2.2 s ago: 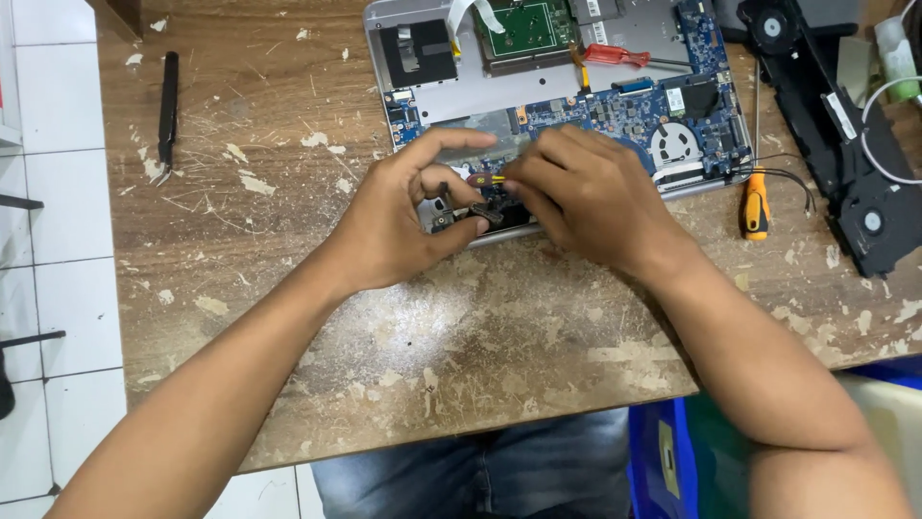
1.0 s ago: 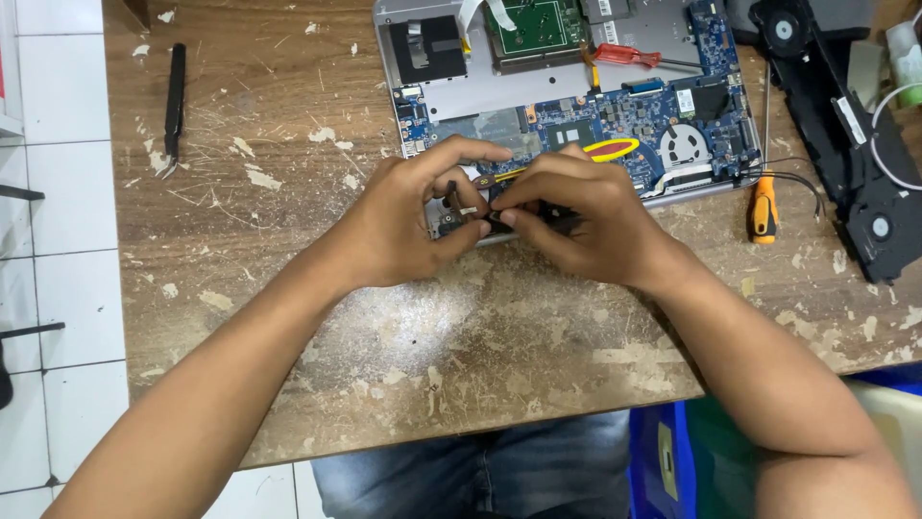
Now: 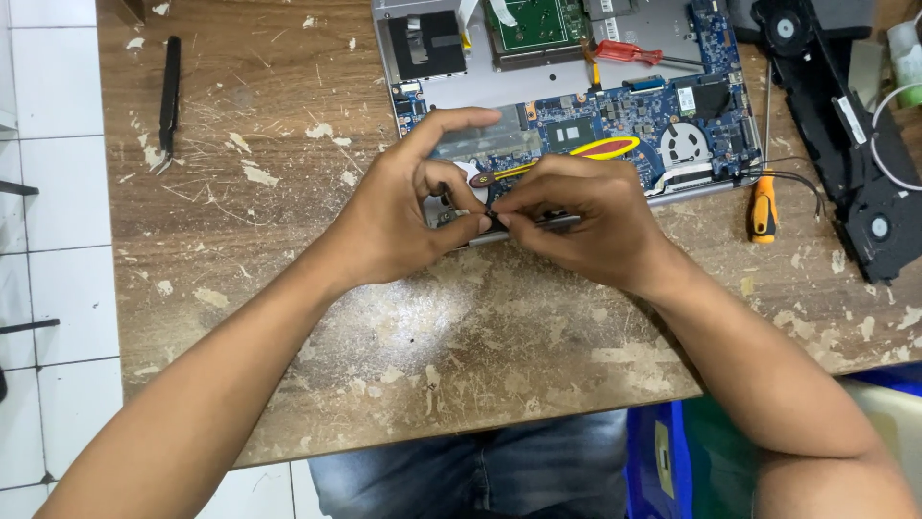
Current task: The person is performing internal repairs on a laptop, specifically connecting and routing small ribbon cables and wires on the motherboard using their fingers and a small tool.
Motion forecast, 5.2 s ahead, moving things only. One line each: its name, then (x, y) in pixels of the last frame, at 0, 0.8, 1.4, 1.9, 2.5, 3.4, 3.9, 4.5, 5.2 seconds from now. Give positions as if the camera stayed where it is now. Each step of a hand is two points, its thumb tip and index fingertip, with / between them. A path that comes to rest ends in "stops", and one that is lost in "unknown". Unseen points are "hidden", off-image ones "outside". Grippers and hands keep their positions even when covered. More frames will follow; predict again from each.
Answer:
left hand: (484, 236)/(495, 120) (489, 223)/(499, 125) (494, 227)/(495, 127) (492, 221)/(492, 136) (492, 217)/(493, 142) (490, 228)/(492, 136) (499, 220)/(469, 95) (494, 222)/(474, 104) (490, 223)/(487, 123)
right hand: (505, 216)/(496, 207) (503, 224)/(492, 202) (501, 223)/(494, 203) (493, 241)/(493, 205) (497, 222)/(496, 212) (507, 215)/(506, 211) (502, 218)/(503, 211) (525, 202)/(510, 201) (506, 223)/(504, 200)

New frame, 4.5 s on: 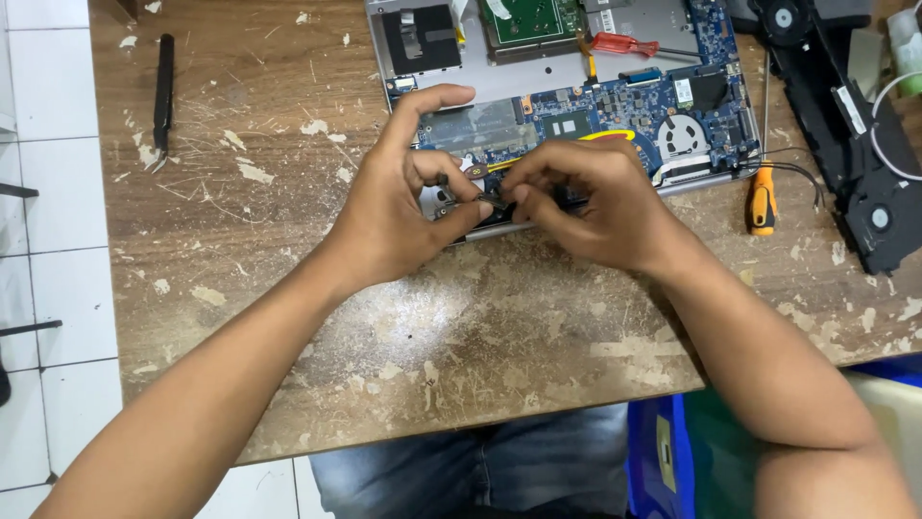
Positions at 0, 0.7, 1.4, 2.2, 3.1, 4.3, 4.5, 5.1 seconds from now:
yellow and red toothbrush: (552, 153) (552, 153) (552, 153) (552, 153) (549, 151) (542, 212) (562, 212) (564, 218)
left hand: (490, 216)/(468, 96) (486, 217)/(481, 116) (479, 221)/(485, 122) (484, 228)/(492, 129) (483, 217)/(488, 127) (480, 219)/(486, 125) (483, 219)/(487, 125) (482, 219)/(491, 133)
right hand: (520, 196)/(506, 194) (502, 217)/(500, 194) (498, 210)/(479, 187) (490, 216)/(483, 191) (526, 166)/(528, 150) (513, 214)/(521, 221) (527, 220)/(544, 232) (534, 222)/(551, 241)

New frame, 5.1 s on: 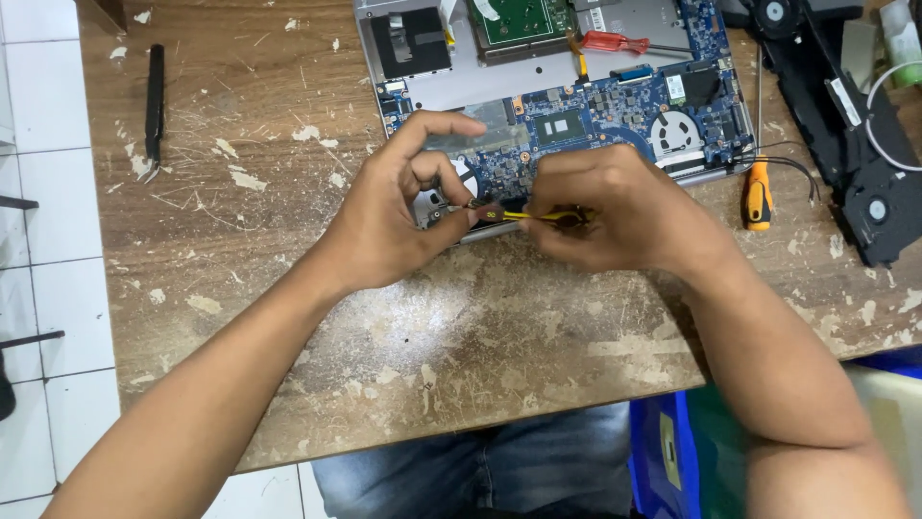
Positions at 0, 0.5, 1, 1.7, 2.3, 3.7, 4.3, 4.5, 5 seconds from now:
yellow and red toothbrush: (556, 218) (547, 213) (552, 183) (535, 211) (537, 209) (561, 238) (538, 218) (549, 200) (537, 220)
right hand: (526, 222)/(545, 241) (514, 219)/(531, 229) (522, 179)/(532, 191) (517, 212)/(520, 229) (515, 217)/(516, 230) (520, 227)/(522, 235) (509, 218)/(508, 224) (528, 200)/(529, 217) (510, 221)/(504, 229)

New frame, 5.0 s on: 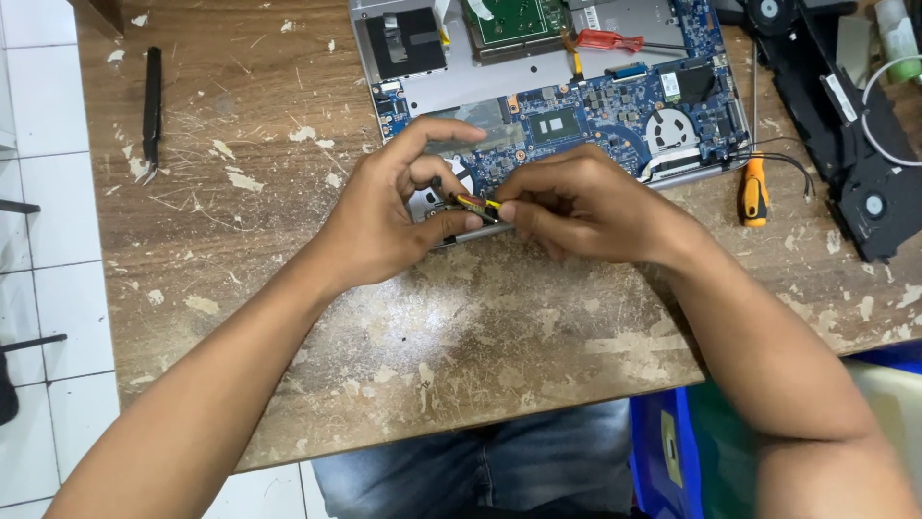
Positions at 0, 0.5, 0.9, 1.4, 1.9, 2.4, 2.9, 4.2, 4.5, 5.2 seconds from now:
yellow and red toothbrush: (532, 218) (541, 230) (544, 209) (547, 212) (559, 198) (551, 231) (562, 203) (554, 167) (535, 181) (544, 175)
right hand: (504, 218)/(500, 226) (508, 221)/(508, 231) (527, 212)/(526, 216) (522, 223)/(531, 229) (536, 196)/(545, 214) (510, 217)/(525, 232) (546, 199)/(549, 214) (526, 194)/(513, 193) (510, 208)/(494, 209) (508, 212)/(510, 205)

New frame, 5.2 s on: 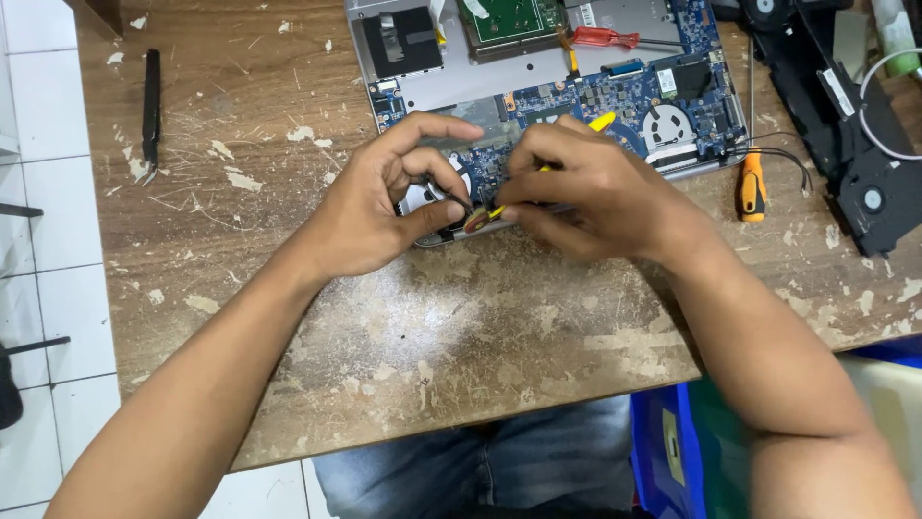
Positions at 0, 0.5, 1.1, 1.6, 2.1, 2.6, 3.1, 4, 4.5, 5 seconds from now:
yellow and red toothbrush: (540, 172) (536, 177) (555, 166) (540, 172) (549, 188) (557, 244) (567, 240) (533, 244) (529, 239) (525, 203)
left hand: (471, 216)/(477, 133) (468, 216)/(475, 131) (470, 217)/(477, 135) (470, 218)/(477, 134) (471, 218)/(475, 141) (472, 217)/(469, 134) (475, 219)/(473, 137) (472, 223)/(473, 137) (481, 236)/(478, 139) (484, 245)/(487, 149)
right hand: (505, 208)/(507, 201) (499, 208)/(497, 201) (511, 211)/(513, 201) (502, 207)/(502, 200) (517, 184)/(520, 190) (505, 212)/(514, 233) (509, 209)/(518, 232) (484, 214)/(490, 229) (480, 214)/(488, 234) (494, 193)/(486, 205)

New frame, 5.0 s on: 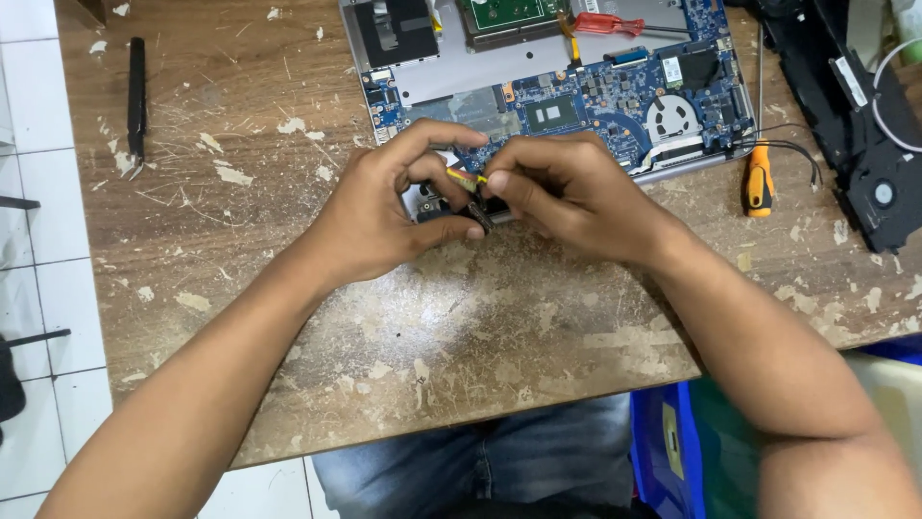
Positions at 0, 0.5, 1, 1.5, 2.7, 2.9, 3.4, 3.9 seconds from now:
yellow and red toothbrush: (521, 198) (524, 176) (519, 189) (524, 201) (520, 199) (524, 204) (525, 203) (525, 194)
left hand: (480, 241)/(483, 142) (473, 236)/(478, 124) (472, 238)/(478, 126) (474, 254)/(472, 111) (471, 256)/(466, 96) (469, 257)/(464, 94) (469, 254)/(460, 90) (470, 247)/(455, 80)
right hand: (489, 188)/(482, 199) (505, 181)/(493, 172) (494, 188)/(497, 189) (499, 201)/(504, 200) (494, 204)/(501, 204) (493, 213)/(499, 214) (493, 210)/(496, 213) (493, 199)/(493, 198)

